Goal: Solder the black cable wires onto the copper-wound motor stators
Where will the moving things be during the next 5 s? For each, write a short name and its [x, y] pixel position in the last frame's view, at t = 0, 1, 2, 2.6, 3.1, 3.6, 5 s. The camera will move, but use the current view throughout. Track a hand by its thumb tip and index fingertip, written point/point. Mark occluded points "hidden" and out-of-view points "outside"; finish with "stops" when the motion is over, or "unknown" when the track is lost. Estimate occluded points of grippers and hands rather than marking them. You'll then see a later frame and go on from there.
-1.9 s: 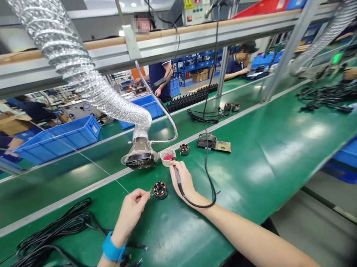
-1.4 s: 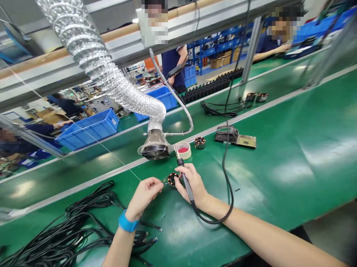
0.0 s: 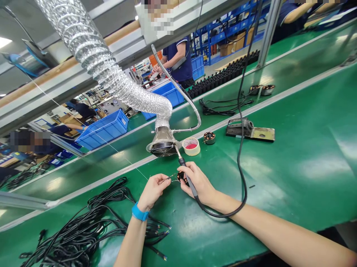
grey soldering iron: [189, 179] [188, 179] [188, 180] [188, 178] [211, 184] [263, 189] [215, 182]
copper-wound motor stator: [182, 177] [182, 177] [182, 177] [174, 176] [156, 167] stops
black cable: [170, 177] [173, 179] [170, 180] [162, 174] [147, 188] [149, 170] [149, 194]
thin silver solder wire: [92, 129] [93, 134] [93, 133] [88, 132] [99, 168] [102, 165] [101, 130]
left hand: [173, 179]/[170, 182] [174, 175]/[174, 185] [171, 174]/[171, 179] [162, 171]/[162, 175] [132, 169]/[133, 170] [148, 169]/[151, 169] [192, 190]/[194, 194]
right hand: [185, 179]/[177, 170] [185, 179]/[177, 170] [185, 179]/[177, 171] [184, 178]/[178, 171] [211, 181]/[199, 174] [259, 191]/[244, 180] [202, 182]/[203, 171]

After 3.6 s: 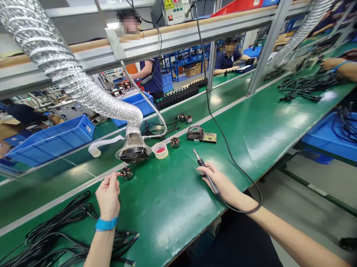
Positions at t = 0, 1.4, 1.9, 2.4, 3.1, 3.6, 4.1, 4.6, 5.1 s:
grey soldering iron: [208, 176] [177, 175] [180, 141] [173, 140] [176, 175] [170, 180] [170, 180] [170, 181] [169, 184]
copper-wound motor stator: [175, 142] [175, 142] [175, 142] [172, 142] [168, 176] [161, 181] stops
black cable: [119, 176] [117, 199] stops
thin silver solder wire: [59, 174] [59, 134] [66, 134] [64, 132] [47, 137] [54, 140] stops
left hand: [117, 173]/[121, 174] [159, 186]/[161, 190] [163, 189]/[162, 190] [160, 189]/[159, 190] [155, 183]/[156, 184] [156, 183]/[156, 187] [156, 182]/[155, 187] [157, 183]/[155, 188] [162, 185]/[159, 195]
right hand: [206, 177]/[197, 171] [167, 178]/[168, 168] [171, 145]/[175, 131] [165, 144]/[167, 136] [169, 183]/[168, 168] [162, 188]/[161, 173] [163, 187]/[162, 174] [163, 187]/[162, 174] [163, 188]/[160, 176]

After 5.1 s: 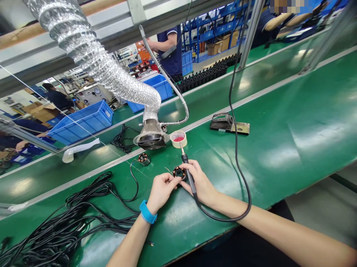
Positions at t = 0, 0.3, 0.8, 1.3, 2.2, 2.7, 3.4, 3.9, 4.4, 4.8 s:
grey soldering iron: [190, 177] [188, 176] [188, 175] [186, 178] [186, 178] [186, 177] [184, 176] [173, 173] [165, 171] [165, 169]
copper-wound motor stator: [179, 174] [179, 174] [179, 175] [178, 178] [177, 177] [176, 177] [173, 175] [165, 174] [159, 174] [159, 175]
black cable: hidden hidden hidden hidden hidden hidden [136, 215] [142, 178] [148, 175] [148, 173]
thin silver solder wire: [78, 125] [78, 125] [77, 126] [79, 124] [80, 124] [63, 122] [66, 123] [64, 124] [65, 119] [64, 114]
left hand: [181, 177]/[177, 186] [173, 170]/[171, 179] [169, 175]/[168, 181] [171, 177]/[170, 179] [165, 170]/[167, 174] [169, 167]/[170, 174] [136, 211]/[138, 213] [135, 183]/[141, 181] [150, 177]/[151, 185] [152, 170]/[152, 174]
right hand: [182, 180]/[180, 168] [180, 182]/[178, 167] [184, 183]/[178, 168] [182, 188]/[176, 171] [182, 186]/[176, 171] [180, 185]/[175, 172] [176, 181]/[173, 169] [169, 180]/[163, 170] [158, 172]/[154, 164] [156, 170]/[156, 162]

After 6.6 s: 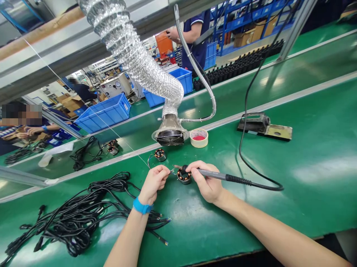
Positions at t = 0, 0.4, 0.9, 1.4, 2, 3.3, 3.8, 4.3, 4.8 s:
grey soldering iron: [211, 174] [207, 176] [207, 171] [210, 169] [208, 172] [210, 169] [206, 172] [185, 174] [187, 176]
right hand: [192, 168]/[187, 172] [190, 171]/[185, 176] [191, 166]/[186, 171] [194, 163]/[189, 169] [191, 168]/[187, 172] [194, 164]/[188, 169] [189, 167]/[184, 168] [179, 173]/[171, 165] [180, 173]/[172, 167]

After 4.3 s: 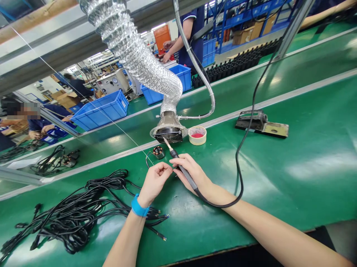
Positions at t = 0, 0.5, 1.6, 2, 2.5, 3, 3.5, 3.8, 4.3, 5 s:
grey soldering iron: [184, 171] [186, 172] [212, 172] [209, 172] [212, 171] [212, 171] [194, 174] [185, 172] [186, 175] [183, 178]
right hand: [178, 170]/[170, 162] [179, 169]/[171, 163] [195, 165]/[189, 174] [193, 165]/[187, 174] [195, 163]/[189, 170] [195, 163]/[189, 170] [182, 168]/[176, 163] [178, 171]/[170, 161] [180, 171]/[171, 164] [180, 176]/[169, 171]

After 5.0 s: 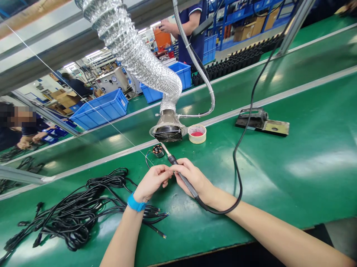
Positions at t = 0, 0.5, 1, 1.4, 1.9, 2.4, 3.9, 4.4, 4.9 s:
grey soldering iron: [183, 177] [184, 174] [186, 171] [187, 171] [191, 170] [218, 186] [212, 182] [215, 181] [216, 181]
right hand: [179, 175]/[169, 169] [181, 175]/[170, 166] [182, 169]/[174, 161] [182, 170]/[175, 161] [183, 166]/[178, 161] [198, 172]/[194, 183] [195, 170]/[190, 182] [197, 170]/[192, 182] [198, 169]/[191, 181]

